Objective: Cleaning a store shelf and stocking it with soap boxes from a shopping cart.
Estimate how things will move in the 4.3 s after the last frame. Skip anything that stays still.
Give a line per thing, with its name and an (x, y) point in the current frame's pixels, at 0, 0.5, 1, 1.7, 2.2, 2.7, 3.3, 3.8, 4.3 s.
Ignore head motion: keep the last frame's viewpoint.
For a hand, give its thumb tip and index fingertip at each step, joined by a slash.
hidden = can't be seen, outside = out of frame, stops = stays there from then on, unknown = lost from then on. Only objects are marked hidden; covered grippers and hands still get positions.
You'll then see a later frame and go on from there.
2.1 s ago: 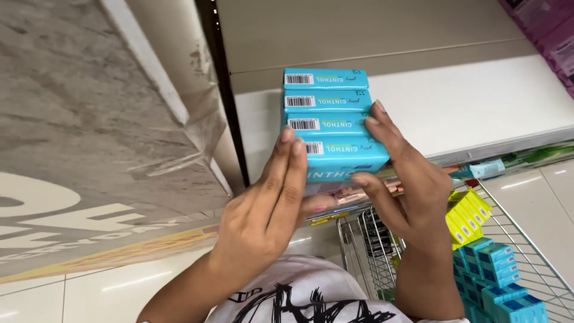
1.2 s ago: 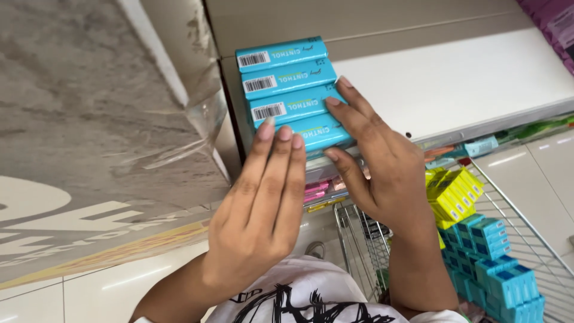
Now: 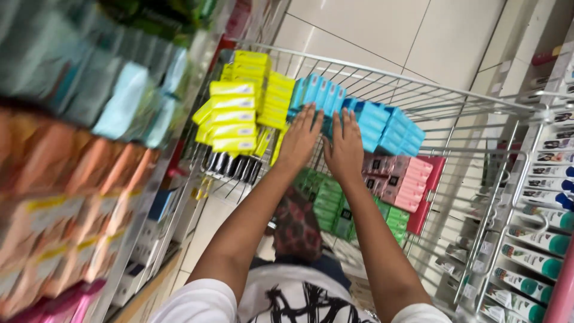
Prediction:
blue Cinthol soap multipack: (320, 95) (321, 110) (323, 128) (271, 234) (272, 243) (272, 253) (277, 259) (272, 272) (271, 263)
dark red patterned cloth: (296, 224) (296, 224) (296, 224) (327, 202) (328, 223) (297, 199) (331, 228) (320, 223) (301, 234)
left hand: (314, 133)/(320, 109) (315, 113)/(323, 94) (315, 147)/(306, 108) (210, 218)/(278, 203) (204, 241)/(270, 211) (208, 249)/(277, 213) (206, 254)/(281, 218) (230, 304)/(277, 232) (297, 287)/(249, 223)
right hand: (325, 137)/(337, 113) (327, 135)/(337, 98) (335, 159)/(342, 112) (322, 217)/(322, 178) (338, 239)/(341, 217) (301, 245)/(292, 232) (344, 239)/(344, 223) (353, 233)/(342, 210) outside/(316, 319)

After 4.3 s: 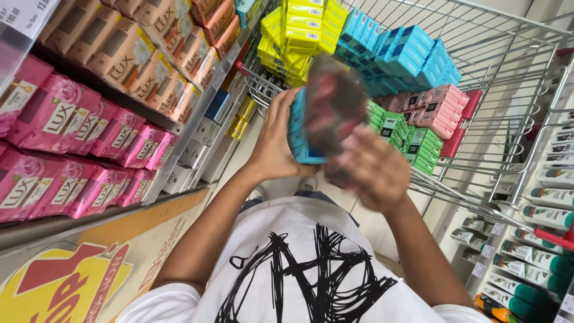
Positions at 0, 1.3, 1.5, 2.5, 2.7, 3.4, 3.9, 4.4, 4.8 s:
blue Cinthol soap multipack: (305, 127) (306, 130) (330, 109) (311, 126) (303, 113) (293, 110) (311, 127) (320, 118) (287, 119)
dark red patterned cloth: (334, 112) (335, 167) (332, 162) (323, 93) (329, 105) (331, 119) (372, 158) (351, 160) (351, 160)
left hand: (319, 167)/(295, 87) (276, 126)/(307, 105) (292, 99)/(290, 78) (296, 95)/(328, 94) (283, 80)/(321, 82) (272, 90)/(315, 94) (304, 105)/(312, 109) (313, 113)/(309, 107) (257, 141)/(250, 109)
right hand: (340, 180)/(343, 154) (345, 121)/(347, 86) (379, 117)/(358, 98) (327, 151)/(329, 109) (325, 167)/(330, 118) (332, 147)/(320, 136) (341, 107)/(345, 100) (324, 154)/(332, 116) (315, 120)/(306, 89)

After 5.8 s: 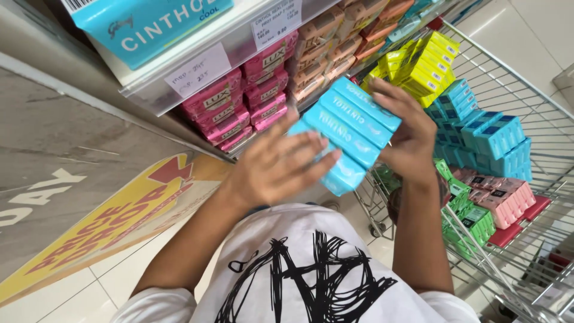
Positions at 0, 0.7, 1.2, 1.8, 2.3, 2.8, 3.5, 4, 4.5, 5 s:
blue Cinthol soap multipack: (148, 25) (148, 25) (148, 25) (148, 25) (148, 25) (148, 25) (148, 25) (148, 25) (148, 25) outside
blue Cinthol soap multipack: (345, 135) (362, 135) (373, 113) (374, 150) (199, 106) (169, 45) outside outside outside outside
left hand: (323, 162)/(338, 153) (337, 172)/(340, 133) (381, 214)/(345, 97) (330, 203)/(367, 128) (181, 212)/(196, 233) (178, 173)/(176, 177) (148, 76)/(104, 46) outside outside unknown
right hand: (361, 144)/(375, 103) (370, 153)/(380, 113) (376, 173)/(405, 110) (388, 162)/(437, 96) (315, 121)/(343, 115) (312, 68)/(330, 53) (217, 55)/outside outside outside outside

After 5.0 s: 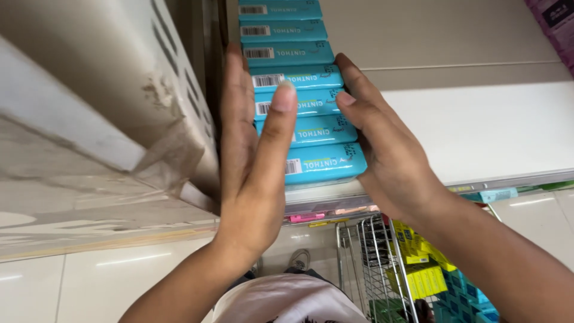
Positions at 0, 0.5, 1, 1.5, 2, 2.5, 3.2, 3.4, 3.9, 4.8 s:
blue Cinthol soap multipack: (282, 25) (285, 38) (291, 64) hidden hidden hidden hidden hidden hidden hidden
blue Cinthol soap multipack: (305, 119) (303, 119) (306, 115) (325, 122) (287, 172) stops
left hand: (281, 102)/(239, 45) (296, 96)/(251, 47) (309, 180)/(339, 124) (321, 194)/(322, 155) (393, 281)/(420, 268) outside/(451, 322) outside (512, 320)/outside outside (401, 295)/(403, 293)
right hand: (346, 97)/(330, 64) (330, 103)/(327, 57) (351, 179)/(369, 109) (350, 178)/(364, 143) (398, 287)/(428, 270) outside outside outside outside outside

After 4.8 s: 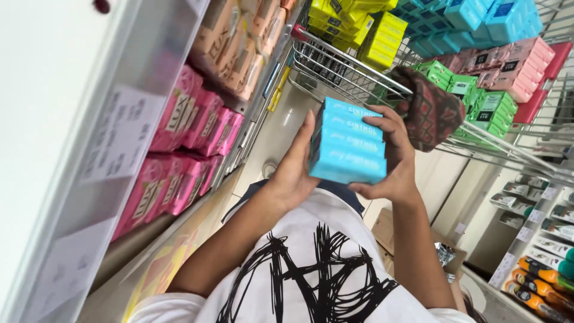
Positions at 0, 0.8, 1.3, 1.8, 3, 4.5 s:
blue Cinthol soap multipack: (350, 142) (345, 149) (319, 149) (316, 145) (324, 165) (331, 150)
dark red patterned cloth: (429, 109) (409, 130) (355, 123) (374, 141) (392, 130) (377, 141)
left hand: (316, 121)/(330, 110) (337, 127)/(353, 129) (305, 126)/(333, 124) (277, 130)/(313, 118) (295, 130)/(319, 127) (307, 135)/(339, 146)
right hand: (351, 184)/(367, 121) (432, 122)/(441, 109) (353, 196)/(352, 155) (393, 133)/(406, 117) (413, 166)/(413, 128) (381, 163)/(392, 136)

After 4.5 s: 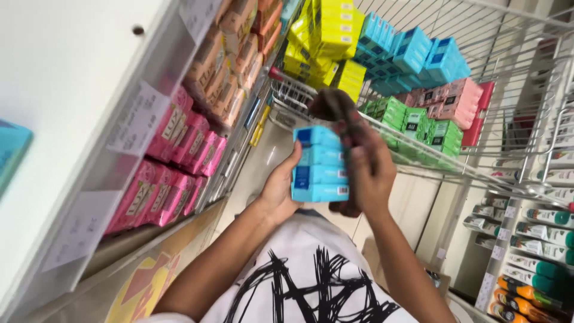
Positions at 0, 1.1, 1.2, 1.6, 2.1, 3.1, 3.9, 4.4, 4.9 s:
blue Cinthol soap multipack: (320, 164) (338, 157) (329, 163) (328, 156) (342, 150) (358, 117) (314, 175) (311, 155) (336, 178)
dark red patterned cloth: (348, 139) (378, 142) (375, 131) (395, 128) (403, 126) (387, 140) stops
left hand: (294, 149)/(323, 154) (336, 153)/(308, 122) (337, 143)/(327, 122) (313, 132)/(343, 138) (333, 125)/(355, 135) (327, 122)/(301, 98) (303, 226)/(275, 177) (298, 176)/(294, 142) (315, 246)/(300, 178)
right hand: (356, 156)/(360, 134) (393, 165)/(381, 136) (375, 179)/(377, 144) (395, 157)/(395, 133) (397, 127)/(408, 114) (379, 127)/(369, 97) (333, 190)/(328, 129) (397, 171)/(346, 122) (351, 138)/(322, 97)

